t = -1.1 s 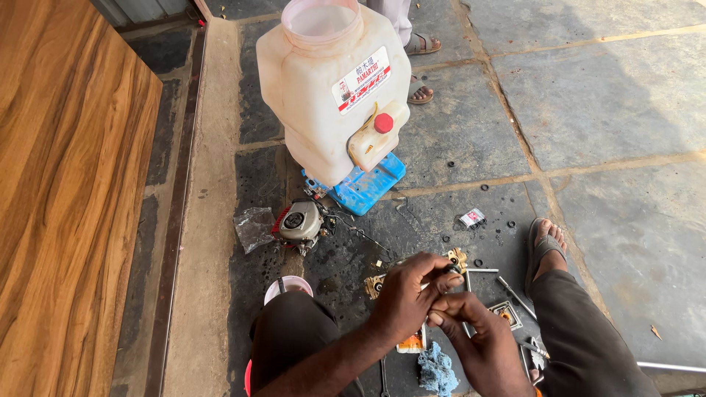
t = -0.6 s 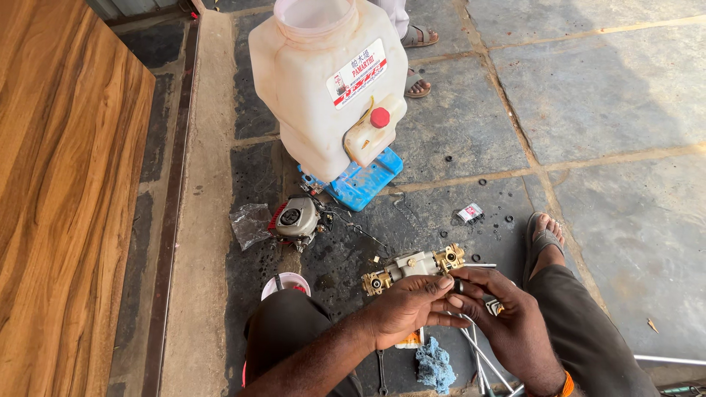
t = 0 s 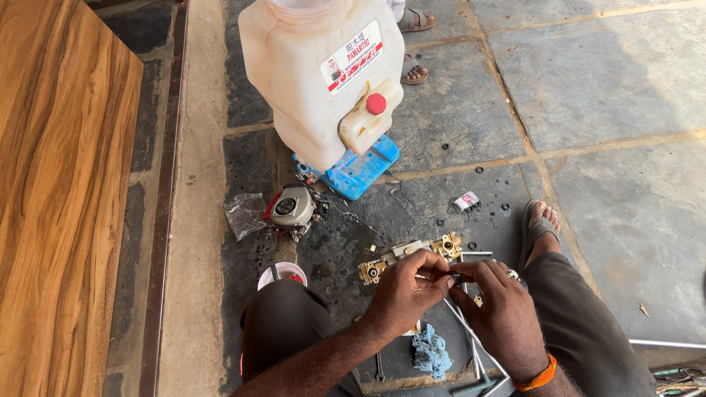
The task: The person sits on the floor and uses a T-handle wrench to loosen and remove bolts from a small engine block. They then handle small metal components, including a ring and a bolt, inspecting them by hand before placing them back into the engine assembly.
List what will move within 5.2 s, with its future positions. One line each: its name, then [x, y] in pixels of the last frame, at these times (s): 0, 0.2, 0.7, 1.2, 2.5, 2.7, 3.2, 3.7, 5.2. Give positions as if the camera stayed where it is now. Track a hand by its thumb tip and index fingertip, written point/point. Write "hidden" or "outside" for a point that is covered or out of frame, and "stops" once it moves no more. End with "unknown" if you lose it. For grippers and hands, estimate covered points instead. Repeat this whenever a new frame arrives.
blue cleaning rag: [430, 352] [430, 352] [430, 352] [430, 352] [430, 352] [430, 352] [430, 352] [430, 352] [389, 287]
left hand: [449, 282]/[445, 272] [450, 283]/[444, 272] [445, 274]/[445, 270] [439, 270]/[447, 274] [441, 239]/[441, 240] [442, 241]/[438, 244] [441, 248]/[435, 241] [440, 250]/[435, 240] [353, 258]/[363, 256]
right hand: [448, 293]/[457, 271] [450, 294]/[457, 270] [449, 295]/[453, 269] [446, 297]/[454, 272] [449, 251]/[453, 246] [448, 249]/[452, 246] [445, 250]/[452, 247] [456, 249]/[457, 240] [405, 295]/[397, 280]

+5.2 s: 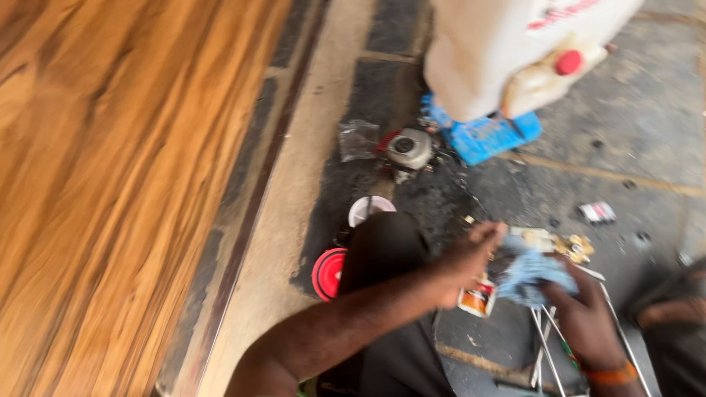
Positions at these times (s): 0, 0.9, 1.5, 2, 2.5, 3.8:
blue cleaning rag: [532, 276] [688, 325] [614, 325] [396, 301] [399, 317] [572, 360]
smartphone in yellowish case: hidden hidden hidden hidden [352, 359] [557, 292]
left hand: [508, 230]/[510, 232] [586, 350]/[610, 351] [438, 254]/[425, 250] [372, 368]/[375, 369] [337, 356]/[342, 355] [521, 351]/[532, 345]
right hand: [540, 291]/[534, 272] [705, 325]/[674, 310] [573, 309]/[580, 320] [392, 307]/[376, 280] [408, 330]/[393, 309] [611, 312]/[555, 298]

